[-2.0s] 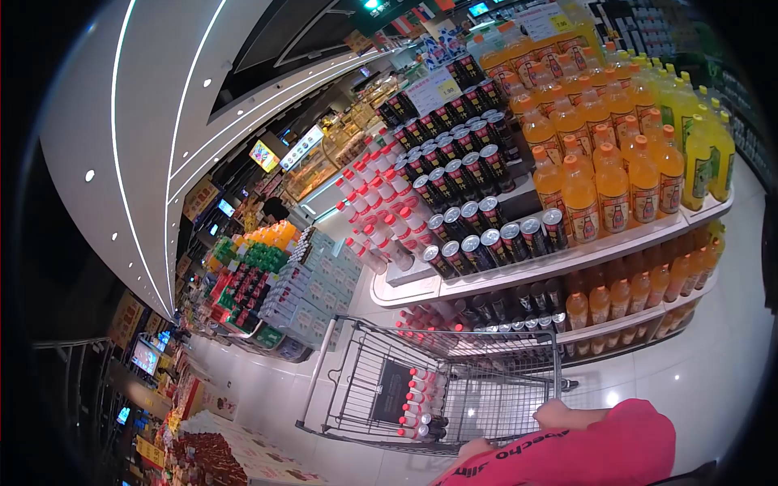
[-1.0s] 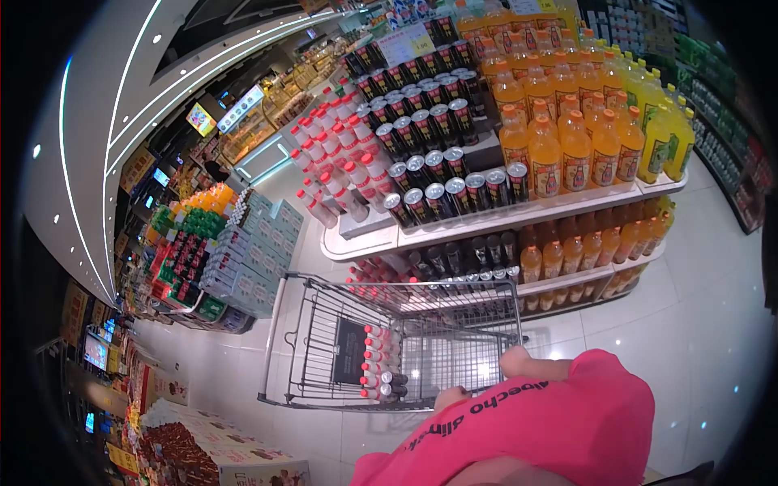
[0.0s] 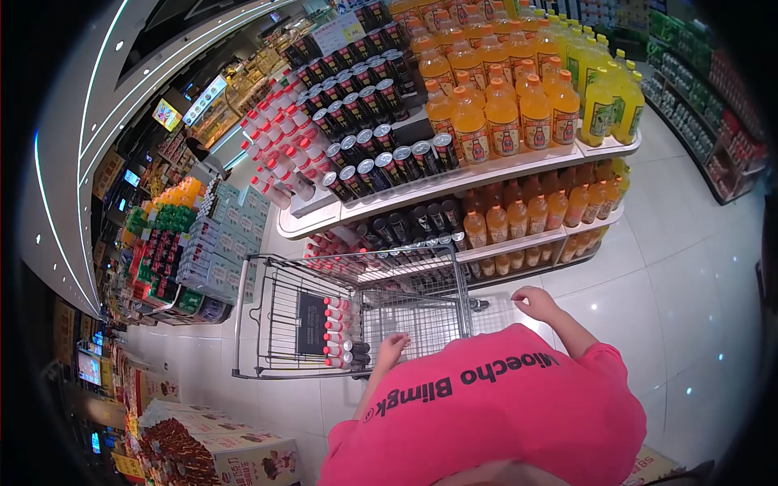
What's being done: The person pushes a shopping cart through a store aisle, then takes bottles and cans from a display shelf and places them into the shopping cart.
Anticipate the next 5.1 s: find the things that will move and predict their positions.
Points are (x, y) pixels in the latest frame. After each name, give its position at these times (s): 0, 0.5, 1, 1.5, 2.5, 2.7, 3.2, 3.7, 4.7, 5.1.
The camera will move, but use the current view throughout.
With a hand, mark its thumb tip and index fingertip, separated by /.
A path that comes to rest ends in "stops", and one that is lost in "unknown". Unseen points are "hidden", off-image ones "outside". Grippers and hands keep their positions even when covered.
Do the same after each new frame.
black drink can: (385, 139) (385, 139) (385, 139) (385, 139) (383, 125) (414, 184) (488, 286) (399, 294) (347, 313) (347, 322)
black drink can: (368, 143) (368, 143) (368, 143) (368, 143) (368, 143) (369, 142) (362, 142) (309, 274) (340, 325) (341, 330)
left hand: (406, 338)/(408, 336) (397, 325)/(397, 321) (351, 341)/(348, 336) (348, 274)/(344, 263) (348, 173)/(338, 153) (369, 153)/(357, 129) (362, 149)/(356, 128) (311, 286)/(296, 265) (349, 329)/(342, 321) (352, 334)/(342, 325)
right hand: (517, 305)/(514, 301) (548, 299)/(546, 296) (490, 252)/(486, 247) (396, 152)/(393, 128) (382, 138)/(387, 113) (416, 196)/(419, 167) (484, 297)/(493, 272) (403, 304)/(398, 280) (348, 316)/(342, 308) (351, 323)/(341, 316)

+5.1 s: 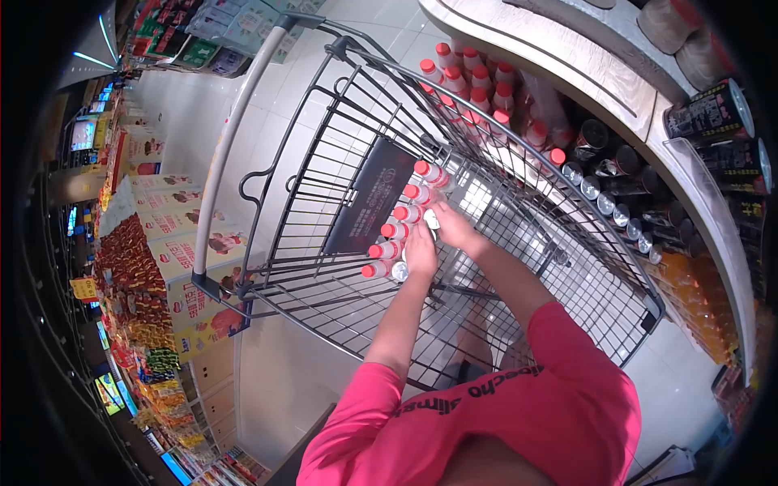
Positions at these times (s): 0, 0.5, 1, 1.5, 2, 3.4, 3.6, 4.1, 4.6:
metal shopping cart: (438, 225) (438, 225) (461, 265) (478, 285) (470, 283) (464, 262) (464, 262) (464, 262) (468, 268)
left hand: (430, 244)/(423, 221) (431, 257)/(423, 232) (526, 388)/(518, 374) (529, 403)/(523, 391) (522, 402)/(513, 393) (513, 388)/(505, 382) stops
right hand: (440, 227)/(431, 205) (478, 266)/(475, 237) (546, 373)/(549, 360) (573, 388)/(576, 383) (568, 387)/(567, 382) (557, 379)/(560, 374) (556, 382)/(557, 377) (695, 390)/(701, 377) unknown

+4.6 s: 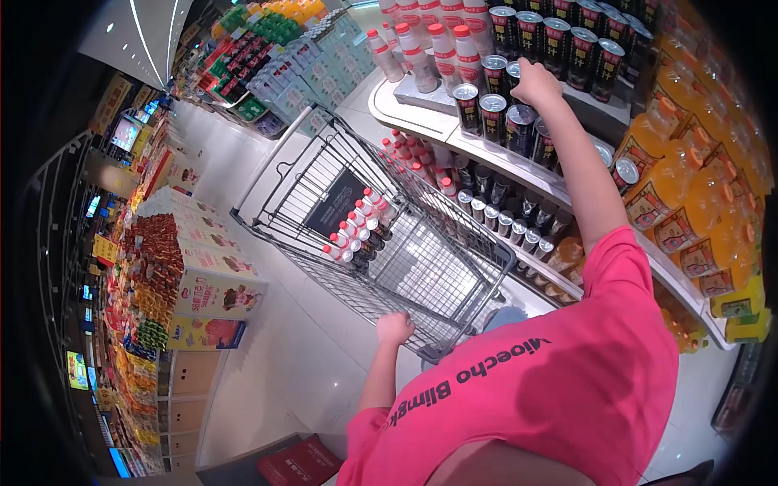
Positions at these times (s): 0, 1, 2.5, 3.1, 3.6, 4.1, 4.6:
metal shopping cart: (383, 241) (368, 240) (361, 242) (360, 237) (370, 234) (392, 236) (396, 243)
black drink can: (518, 79) (401, 161) (384, 218) stops
left hand: (413, 324)/(406, 321) (416, 322)/(414, 323) (409, 311)/(406, 310) (410, 313)/(408, 317) (414, 320)/(408, 324) (468, 317)/(455, 319) (469, 329)/(456, 333)
right hand: (520, 87)/(525, 69) (407, 169)/(401, 134) (385, 223)/(380, 208) (419, 268)/(412, 253) (485, 293)/(486, 288) (521, 295)/(514, 287) (543, 302)/(533, 288)

